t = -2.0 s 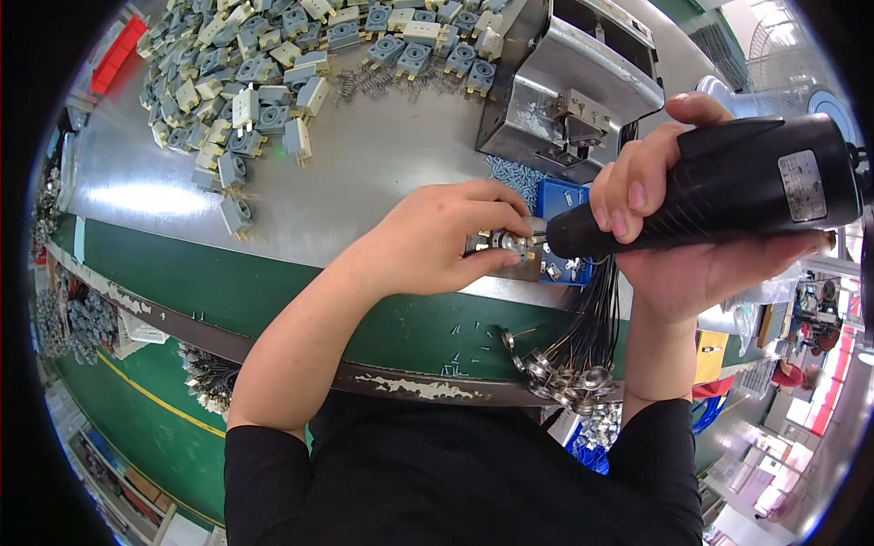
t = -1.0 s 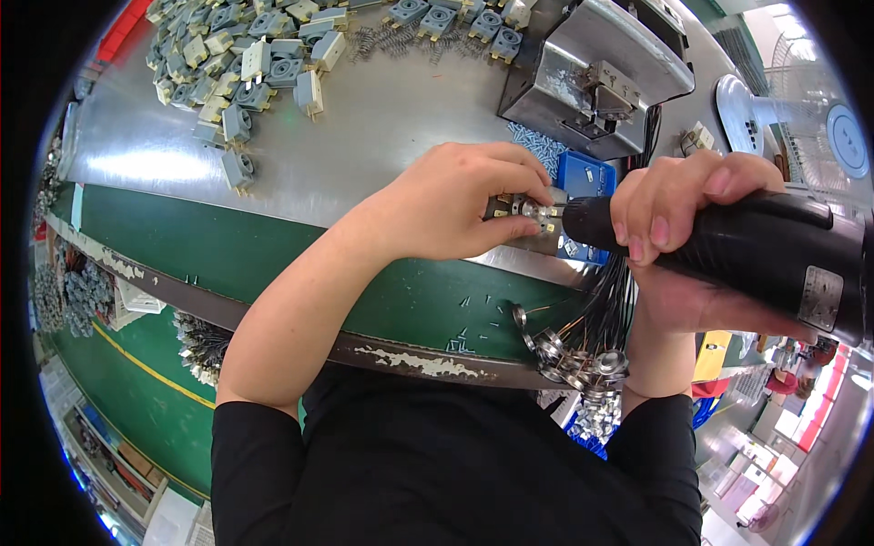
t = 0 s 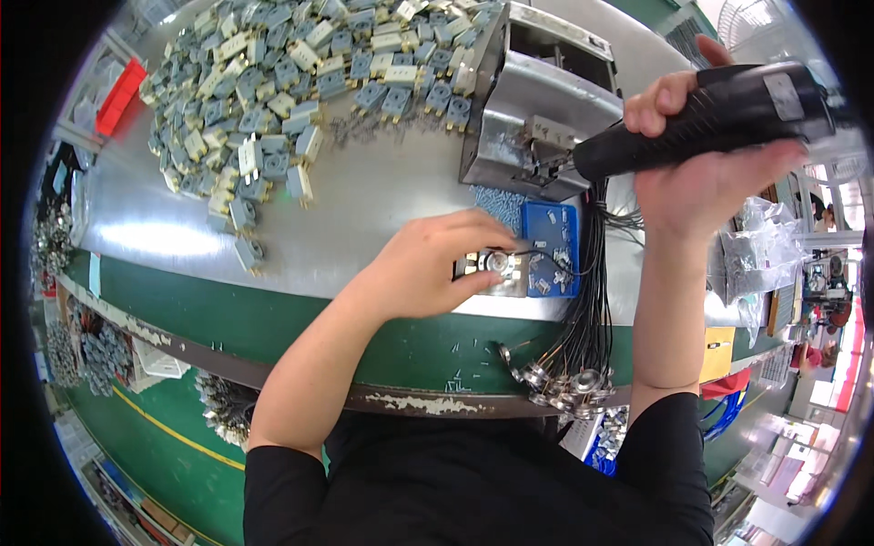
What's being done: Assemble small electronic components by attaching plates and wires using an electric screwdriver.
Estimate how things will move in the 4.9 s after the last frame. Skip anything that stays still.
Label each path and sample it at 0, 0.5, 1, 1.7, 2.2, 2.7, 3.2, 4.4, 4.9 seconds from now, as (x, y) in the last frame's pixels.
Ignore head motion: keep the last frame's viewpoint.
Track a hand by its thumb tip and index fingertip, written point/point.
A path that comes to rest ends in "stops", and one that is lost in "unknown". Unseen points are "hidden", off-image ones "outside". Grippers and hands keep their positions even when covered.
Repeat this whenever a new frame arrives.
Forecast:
black electric screwdriver: (703, 116) (681, 87) (678, 80) (635, 162) (615, 184) (610, 186) (606, 221) (668, 161) (633, 130)
assembled thermostat switch with metal cap and wire: (489, 262) (486, 267) (487, 265) (495, 263) (492, 264) (489, 263) (489, 264) (496, 263) (497, 290)
left hand: (488, 280)/(505, 252) (489, 283)/(507, 255) (489, 281)/(507, 253) (499, 280)/(505, 252) (499, 283)/(502, 254) (501, 280)/(501, 253) (498, 280)/(498, 252) (500, 281)/(516, 247) (503, 300)/(505, 283)
right hand: (821, 189)/(681, 33) (786, 130)/(646, 26) (771, 132)/(619, 23) (783, 208)/(563, 62) (761, 238)/(557, 82) (763, 261)/(553, 77) (760, 320)/(558, 98) (781, 221)/(609, 63) (680, 217)/(667, 126)

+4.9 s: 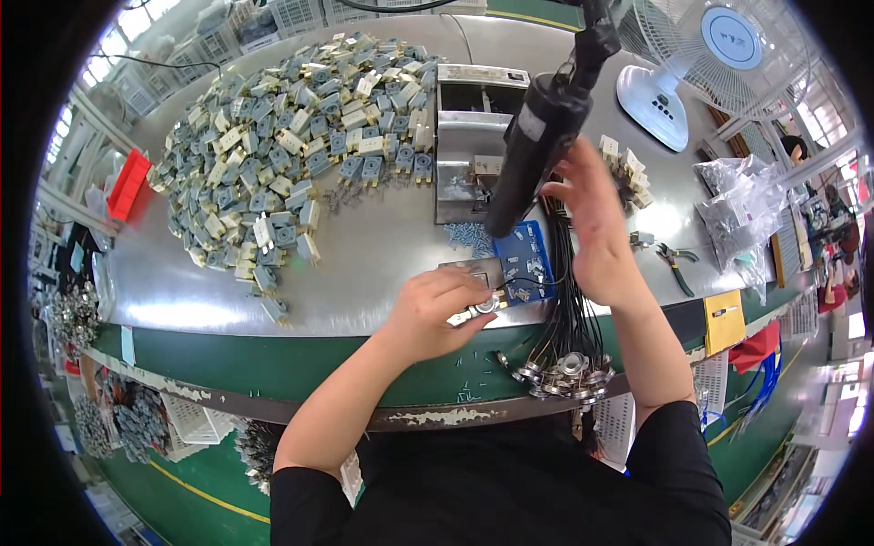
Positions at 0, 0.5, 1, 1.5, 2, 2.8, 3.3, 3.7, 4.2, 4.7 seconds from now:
black electric screwdriver: (535, 147) (558, 137) stops
assembled thermostat switch with metal cap and wire: (479, 306) (471, 293) (465, 289) (642, 196) stops
round metal cap with black wire: hidden hidden hidden hidden hidden (593, 352) (409, 273) (410, 278) (416, 299) (454, 295)
left hand: (488, 314)/(484, 298) (482, 304)/(471, 281) (483, 302)/(450, 278) (494, 337)/(477, 315) (522, 393)/(529, 374) (519, 378)/(524, 327) (427, 269)/(423, 262) (401, 248)/(420, 263) (439, 297)/(424, 281) (443, 271)/(469, 286)
right hand: (586, 201)/(567, 133) (494, 311)/(482, 270) (483, 303)/(487, 278) (649, 124)/(644, 130) (572, 262)/(585, 267) (586, 263)/(583, 274) (479, 294)/(474, 268) (462, 291)/(457, 277) (484, 300)/(477, 293) (490, 285)/(483, 273)

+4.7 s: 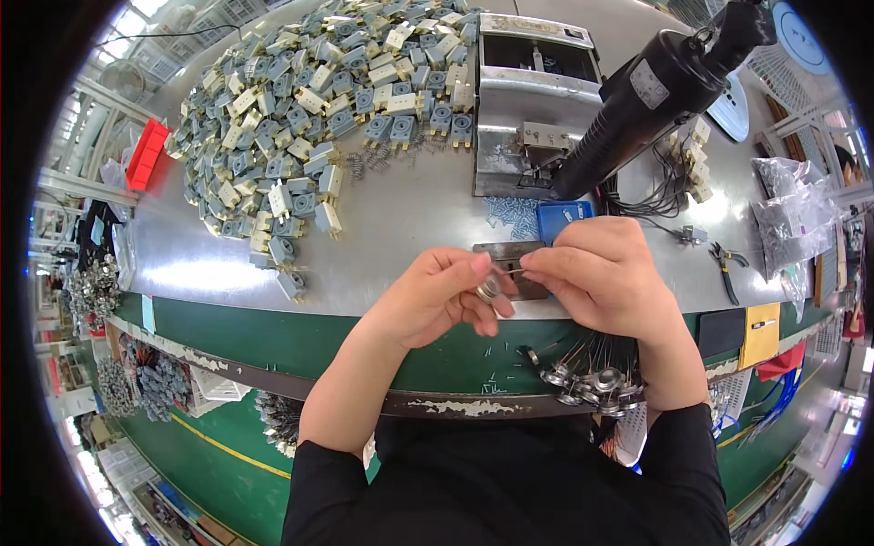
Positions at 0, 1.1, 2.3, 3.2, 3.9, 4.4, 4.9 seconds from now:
round metal cap with black wire: (489, 285) (486, 319) (506, 270) (495, 272) (505, 306) (495, 260) (513, 278)
left hand: (479, 256)/(507, 273) (483, 364)/(494, 306) (503, 282)/(500, 270) (499, 281)/(521, 270) (504, 324)/(518, 306) (506, 266)/(507, 251) (500, 268)/(474, 243)
right hand: (532, 278)/(526, 267) (517, 313)/(517, 308) (531, 264)/(530, 261) (527, 271)/(509, 256) (536, 285)/(510, 279) (537, 287)/(504, 249) (556, 280)/(521, 238)

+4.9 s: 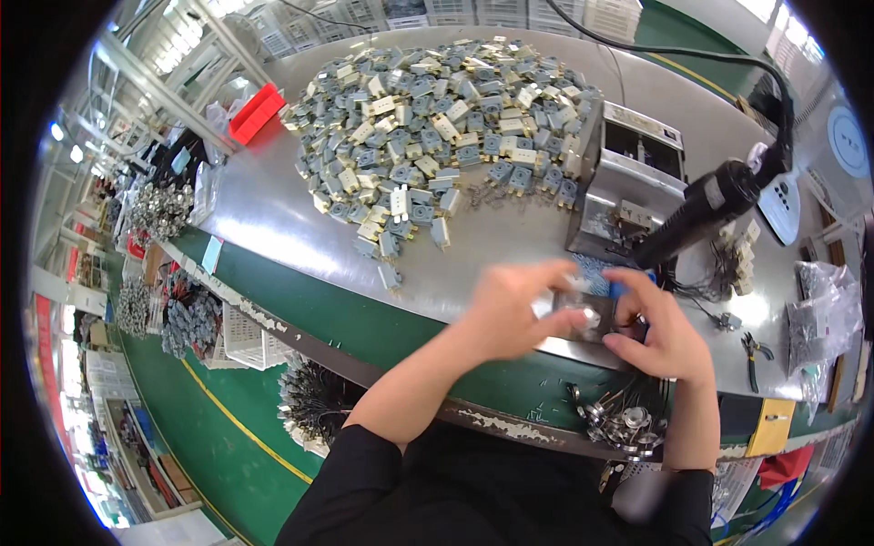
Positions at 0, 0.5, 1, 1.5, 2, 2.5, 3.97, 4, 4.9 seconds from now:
round metal cap with black wire: (589, 319) (564, 332) (564, 332) (564, 332) (682, 307) (668, 317) (661, 273) (662, 269) (576, 302)
gray and cream switch housing: (440, 232) (441, 228) (538, 258) (560, 276) (586, 316) (589, 317) (585, 316) (585, 317) (594, 316)
left hand: (582, 308)/(565, 285) (449, 234)/(431, 224) (530, 253)/(537, 231) (557, 299)/(559, 254) (586, 329)/(589, 310) (577, 308)/(583, 292) (580, 321)/(588, 305) (580, 322)/(588, 306) (584, 319)/(590, 285)
right hand: (621, 328)/(604, 289) (630, 317)/(627, 305) (634, 308)/(632, 301) (639, 304)/(635, 297) (684, 309)/(662, 292) (674, 316)/(662, 299) (673, 292)/(653, 276) (676, 289)/(656, 273) (615, 313)/(610, 303)

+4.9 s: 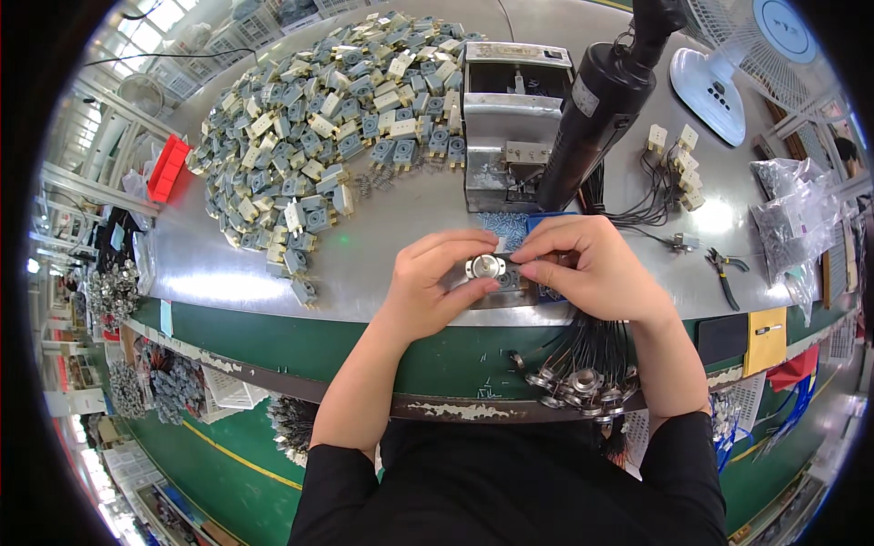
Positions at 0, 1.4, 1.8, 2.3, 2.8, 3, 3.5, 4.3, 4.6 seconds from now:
round metal cap with black wire: (485, 269) (506, 281) stops
left hand: (497, 286)/(491, 249) (506, 297)/(510, 270) (506, 297)/(510, 270) (506, 296)/(513, 268) (509, 295)/(513, 269) (510, 297)/(513, 270) (510, 297)/(503, 272) (510, 294)/(515, 265) (509, 295)/(515, 271)
right hand: (527, 272)/(519, 262) (543, 272)/(530, 264) (553, 278)/(533, 269) (543, 259)/(528, 256) (532, 267)/(525, 256) (534, 265)/(528, 255) (534, 275)/(525, 269) (533, 265)/(532, 249) (677, 164)/(686, 84)

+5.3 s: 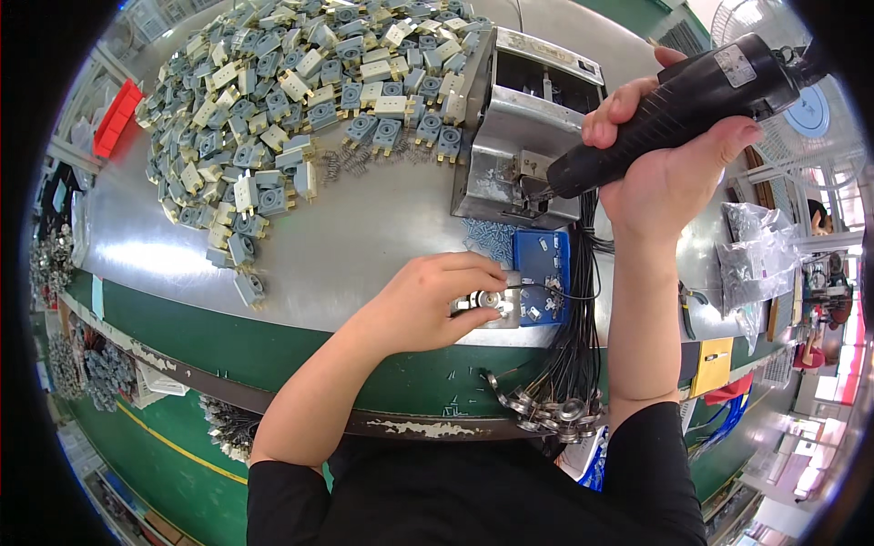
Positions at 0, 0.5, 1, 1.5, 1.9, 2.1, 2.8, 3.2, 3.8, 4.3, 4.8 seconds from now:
black electric screwdriver: (676, 116) (660, 113) (664, 200) (644, 222) (645, 241) (645, 258) (708, 205) (674, 124) (654, 115) (629, 194) (608, 223)
right hand: (776, 147)/(651, 51) (758, 138)/(634, 56) (772, 253)/(593, 102) (735, 297)/(569, 138) (730, 309)/(569, 167) (731, 330)/(581, 205) (808, 320)/(702, 81) (775, 156)/(655, 53) (755, 132)/(628, 44) (752, 243)/(561, 98) (693, 312)/(521, 144)

